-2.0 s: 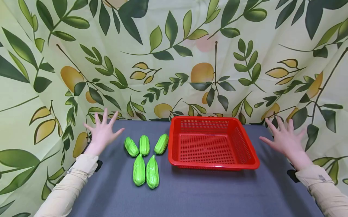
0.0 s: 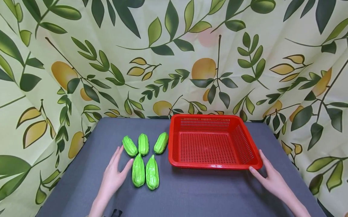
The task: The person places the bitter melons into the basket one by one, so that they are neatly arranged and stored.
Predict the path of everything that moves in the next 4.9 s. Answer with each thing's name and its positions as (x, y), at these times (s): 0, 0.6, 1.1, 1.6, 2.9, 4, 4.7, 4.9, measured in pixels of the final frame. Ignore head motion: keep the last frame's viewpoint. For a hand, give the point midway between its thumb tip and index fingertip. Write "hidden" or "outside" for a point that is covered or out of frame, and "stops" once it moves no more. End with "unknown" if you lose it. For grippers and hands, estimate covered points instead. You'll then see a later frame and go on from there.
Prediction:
green bitter melon: (139, 171) (139, 171) (139, 171) (139, 171) (137, 170) (150, 143) (168, 127) (172, 123)
left hand: (128, 153) (129, 163) (130, 171) (135, 171) (136, 174) (148, 148) (167, 130) (172, 125)

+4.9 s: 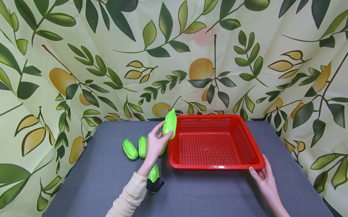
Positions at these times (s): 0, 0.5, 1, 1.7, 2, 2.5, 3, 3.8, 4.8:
green bitter melon: (170, 124) (177, 121) (182, 120) (189, 121) (192, 123) (193, 128) (191, 132) (187, 137) (185, 140)
left hand: (170, 127) (178, 122) (183, 120) (191, 119) (194, 122) (196, 127) (194, 131) (189, 138) (188, 142)

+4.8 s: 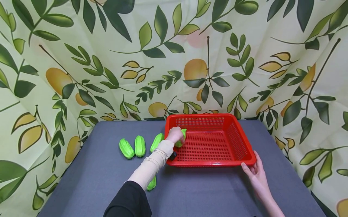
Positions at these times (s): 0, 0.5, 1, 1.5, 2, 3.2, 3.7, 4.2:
green bitter melon: (181, 138) (182, 141) (189, 146) stops
left hand: (183, 140) (184, 138) (184, 130) (182, 129) (177, 127) (151, 146) (143, 157) (143, 165)

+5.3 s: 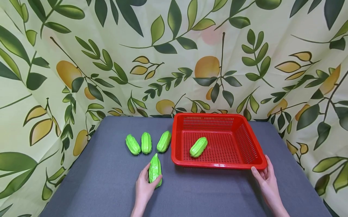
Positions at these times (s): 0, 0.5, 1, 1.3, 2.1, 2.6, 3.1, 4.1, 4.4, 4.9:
green bitter melon: (156, 171) (155, 171) (154, 169) (153, 165) (156, 152) (162, 143) (171, 133) (186, 129) (191, 128) (199, 125)
left hand: (157, 172) (157, 172) (155, 170) (154, 166) (156, 153) (162, 143) (171, 133) (188, 128) (193, 126) (202, 123)

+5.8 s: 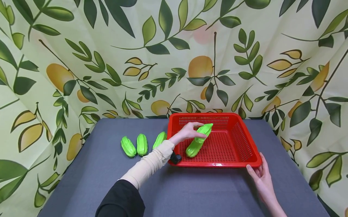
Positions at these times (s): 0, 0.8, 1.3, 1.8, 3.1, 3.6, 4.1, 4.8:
green bitter melon: (203, 133) (209, 143) (206, 149) (198, 142) (195, 136) stops
left hand: (208, 132) (214, 143) (212, 148) (204, 141) (200, 135) (199, 135) (201, 131) (200, 125)

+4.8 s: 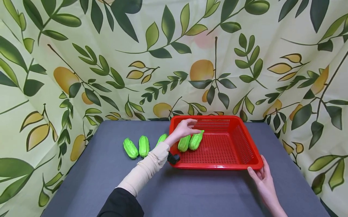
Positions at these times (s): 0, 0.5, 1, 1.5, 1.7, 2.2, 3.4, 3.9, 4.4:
left hand: (201, 127) (195, 124) (181, 126) (172, 128) (167, 128) (153, 132) (127, 144) (128, 147) (130, 147)

